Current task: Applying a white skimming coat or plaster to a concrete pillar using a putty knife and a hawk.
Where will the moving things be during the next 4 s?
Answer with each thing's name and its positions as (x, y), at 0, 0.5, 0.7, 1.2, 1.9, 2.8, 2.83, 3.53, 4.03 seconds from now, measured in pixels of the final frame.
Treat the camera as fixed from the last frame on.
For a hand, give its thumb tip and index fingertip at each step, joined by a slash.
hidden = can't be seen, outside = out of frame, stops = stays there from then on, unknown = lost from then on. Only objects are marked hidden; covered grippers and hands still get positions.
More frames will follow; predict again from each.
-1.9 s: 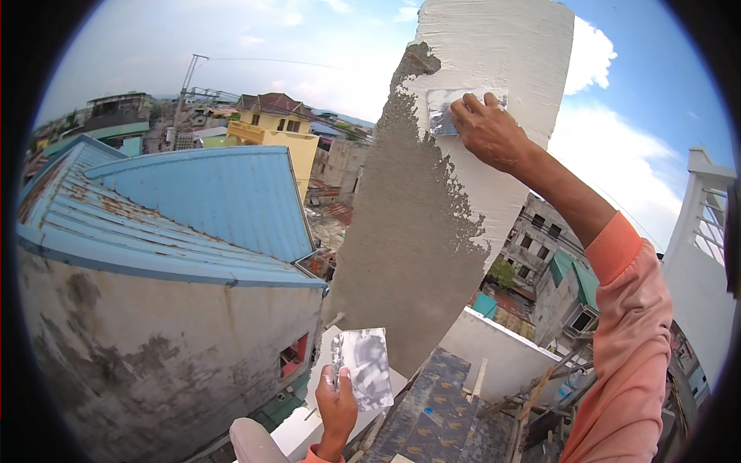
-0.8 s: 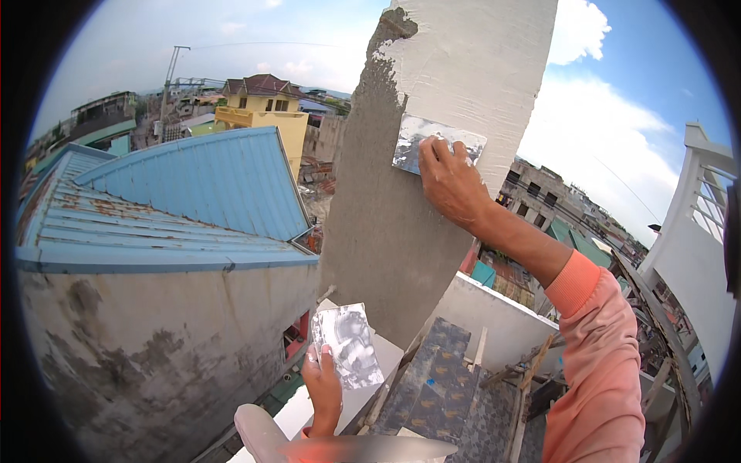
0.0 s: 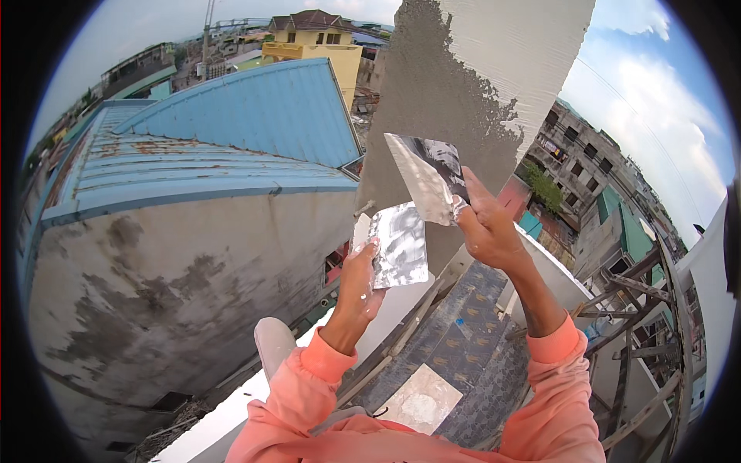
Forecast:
rectangular steel putty blade: (428, 177) (418, 188) (427, 204) (438, 203) (428, 271) (456, 293) (457, 293) (498, 295) (491, 318)
steel putty blade with plaster-crusted grip: (397, 245) (394, 252) (395, 258) (390, 266) (400, 295) (440, 258) (441, 258) (441, 280) (440, 296)
left hand: (375, 241)/(386, 236) (375, 246)/(384, 243) (374, 251)/(383, 249) (372, 254)/(381, 253) (399, 262)/(411, 260) (428, 271)/(435, 266) (429, 271)/(435, 265) (420, 268)/(428, 265) (422, 286)/(435, 285)
right hand: (465, 204)/(447, 176) (444, 195)/(428, 194) (445, 202)/(429, 202) (460, 226)/(448, 212) (457, 288)/(445, 272) (468, 315)/(464, 293) (468, 315)/(465, 292) (495, 313)/(495, 302) (484, 333)/(498, 310)

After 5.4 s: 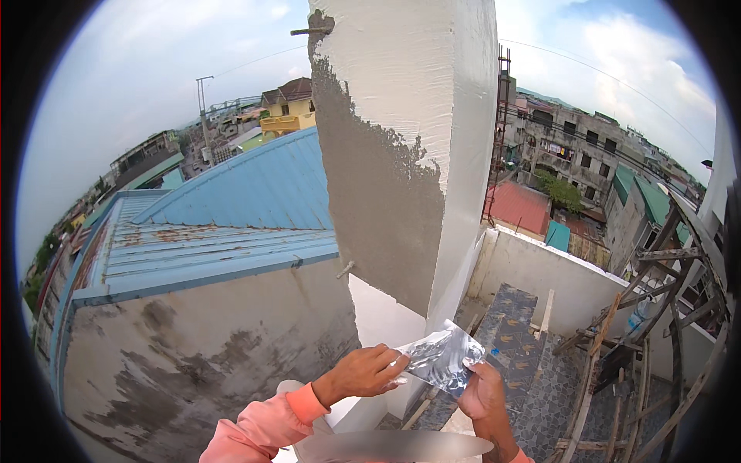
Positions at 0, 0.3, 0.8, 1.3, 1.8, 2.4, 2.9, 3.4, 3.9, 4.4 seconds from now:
rectangular steel putty blade: (446, 358) (428, 329) (360, 162) (337, 103) (350, 56) (333, 58) (366, 127) (374, 244) (372, 271) (359, 324)
steel putty blade with plaster-crusted grip: (415, 350) (386, 335) (339, 326) (339, 335) (347, 331) (343, 335) (361, 324) (358, 330) (359, 328) (367, 337)
left hand: (394, 378)/(408, 358) (363, 363)/(365, 350) (330, 331)/(330, 335) (326, 336)/(330, 341) (336, 332)/(340, 337) (331, 335)/(337, 339) (348, 325)/(354, 322) (344, 332)/(349, 329) (341, 328)/(351, 324) (353, 326)/(362, 319)
right hand: (469, 361)/(457, 343) (455, 331)/(440, 313) (377, 159)/(372, 160) (343, 116)/(358, 100) (355, 79)/(351, 64) (350, 71)/(336, 53) (381, 137)/(365, 122) (384, 258)/(372, 239) (385, 292)/(379, 285) (387, 339)/(348, 312)

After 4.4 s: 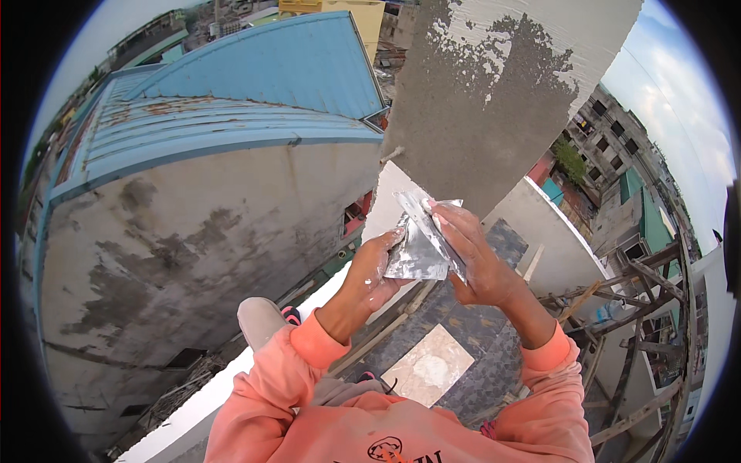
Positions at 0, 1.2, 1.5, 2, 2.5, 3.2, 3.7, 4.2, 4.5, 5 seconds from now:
rectangular steel putty blade: (434, 236) (508, 296) (494, 267) (486, 219) hidden outside (496, 100) outside outside (465, 103)
steel putty blade with plaster-crusted grip: (415, 249) (461, 236) (491, 233) (428, 245) (395, 257) (375, 256) (374, 252) stops
left hand: (400, 231)/(410, 225) (441, 236)/(440, 243) (469, 257)/(470, 247) (422, 260)/(416, 252) (374, 244)/(375, 253) (360, 244)/(363, 253) (357, 240)/(360, 247) stops
right hand: (453, 261)/(437, 219) (511, 317)/(507, 309) (494, 285)/(489, 280) (501, 228)/(494, 218) unknown

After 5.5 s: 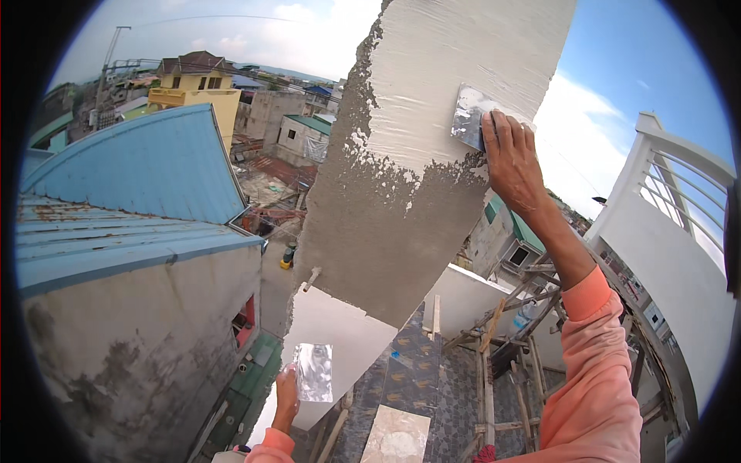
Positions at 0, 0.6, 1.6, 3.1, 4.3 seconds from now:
rectangular steel putty blade: (491, 123) (508, 74) (426, 286) (422, 327) outside
steel putty blade with plaster-crusted grip: (313, 372) (313, 370) (344, 358) (398, 326) (303, 363)
left hand: (293, 367)/(299, 370) (291, 366)/(298, 369) (319, 359)/(330, 354) (389, 360)/(392, 340) (284, 360)/(285, 367)
right hand: (498, 149)/(491, 115) (518, 103)/(513, 69) (444, 324)/(432, 290) (431, 346)/(416, 333) outside

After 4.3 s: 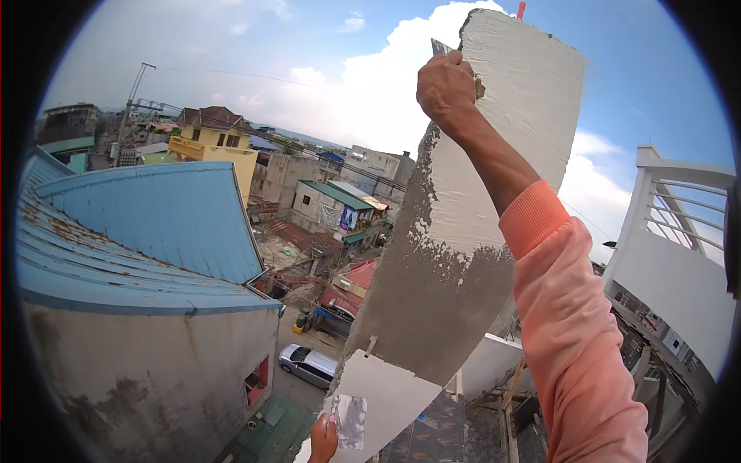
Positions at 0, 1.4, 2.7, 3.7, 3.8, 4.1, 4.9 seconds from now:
rectangular steel putty blade: (445, 53) (456, 72) (464, 135) (500, 194) (493, 205) (454, 305) (495, 444)
steel putty blade with plaster-crusted grip: (348, 421) (342, 420) (345, 425) (343, 437) (342, 438) (359, 449) (463, 436)
left hand: (330, 419)/(330, 425) (323, 417)/(326, 424) (324, 424)/(324, 433) (324, 434)/(327, 441) (323, 437)/(326, 443) (338, 449)/(344, 447) (455, 427)/(457, 428)
right hand: (432, 77)/(447, 69) (428, 83)/(444, 69) (455, 144)/(458, 129) (500, 209)/(499, 187) (490, 223)/(489, 201) (461, 322)/(456, 301) (506, 455)/(503, 442)

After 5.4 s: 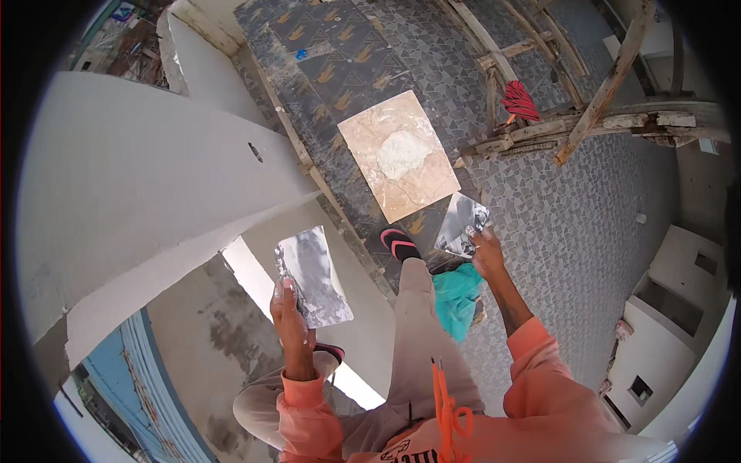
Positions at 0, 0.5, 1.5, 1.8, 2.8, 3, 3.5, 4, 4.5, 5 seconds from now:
rectangular steel putty blade: (462, 226) (447, 183) (432, 167) (433, 165) (518, 150) (558, 140) (562, 216) (147, 358) hidden hidden
steel putty blade with plaster-crusted grip: (313, 278) (336, 243) (347, 239) (359, 227) (457, 139) (458, 137) hidden (94, 389) (161, 425) (109, 446)
left hand: (284, 282)/(293, 277) (315, 245)/(319, 242) (334, 238)/(337, 236) (342, 226)/(347, 224) (411, 129)/(432, 117) (382, 125)/(415, 103) unknown
right hand: (466, 230)/(464, 219) (444, 185)/(447, 183) (439, 167)/(437, 159) (439, 167)/(437, 158) (535, 189)/(534, 168) (573, 181)/(572, 151) (622, 238)/(596, 171) (180, 379)/(99, 248) unknown

